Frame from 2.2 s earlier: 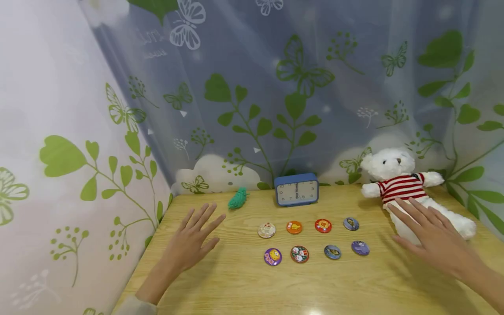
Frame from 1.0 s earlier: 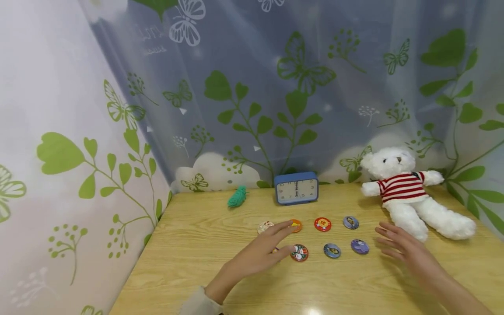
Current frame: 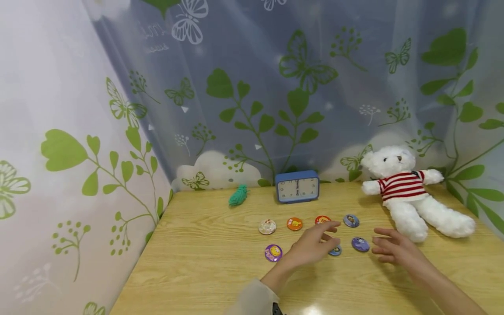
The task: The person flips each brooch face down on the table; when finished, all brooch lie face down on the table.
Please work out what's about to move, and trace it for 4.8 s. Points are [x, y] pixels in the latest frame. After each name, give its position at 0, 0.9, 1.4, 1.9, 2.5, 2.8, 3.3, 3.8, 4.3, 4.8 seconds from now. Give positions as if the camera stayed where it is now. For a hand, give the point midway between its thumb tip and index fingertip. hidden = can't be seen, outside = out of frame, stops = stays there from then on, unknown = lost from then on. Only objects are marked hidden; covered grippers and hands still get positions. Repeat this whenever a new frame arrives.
left hand: [335, 227] [348, 236] [351, 239] [353, 239] [353, 236] stops
right hand: [369, 229] [366, 236] [364, 238] [364, 236] [363, 236] [362, 236] [362, 232] stops

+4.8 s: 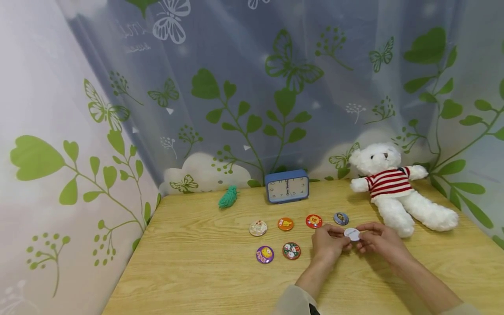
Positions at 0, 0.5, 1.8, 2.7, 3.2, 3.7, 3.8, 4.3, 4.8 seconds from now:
left hand: [343, 231] [346, 234] [350, 235] [349, 233] [342, 218] [331, 215] [330, 215] [332, 215] [335, 216]
right hand: [352, 228] [354, 229] [356, 233] [356, 227] [350, 214] [347, 210] stops

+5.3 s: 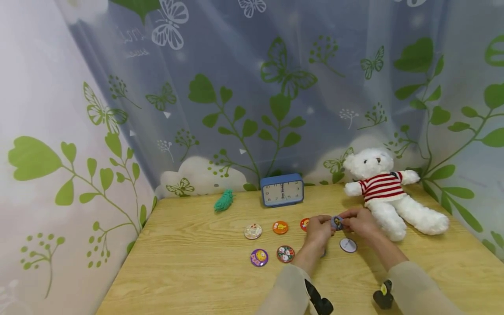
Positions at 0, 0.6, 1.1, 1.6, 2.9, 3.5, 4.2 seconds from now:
right hand: [337, 216] [336, 214] [334, 209] [335, 204] [338, 214] [339, 216] [338, 218]

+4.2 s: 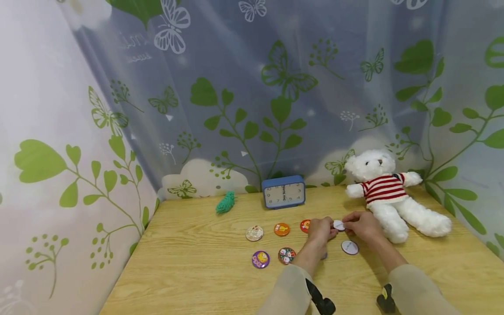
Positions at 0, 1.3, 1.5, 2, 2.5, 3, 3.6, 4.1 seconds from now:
left hand: [331, 219] [316, 212] [306, 212] [298, 216] stops
right hand: [340, 220] [322, 211] [318, 214] [313, 218] stops

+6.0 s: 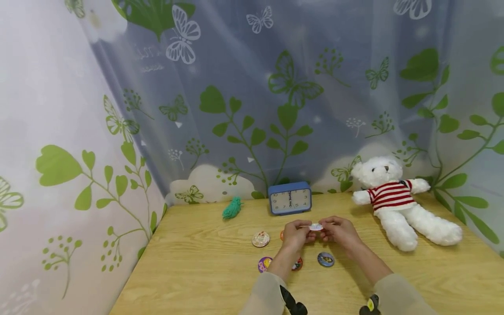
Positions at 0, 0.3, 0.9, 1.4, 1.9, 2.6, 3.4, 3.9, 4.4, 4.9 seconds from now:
red round brooch: [316, 227] [316, 228] [317, 232] [319, 234] stops
left hand: [309, 222] [308, 223] [309, 225] [310, 227] [311, 225] [311, 226] [310, 227] [315, 235] [315, 240] [317, 246]
right hand: [317, 220] [318, 220] [320, 223] [322, 225] [322, 227] [321, 227] [323, 225] [327, 234] [329, 242] [329, 245]

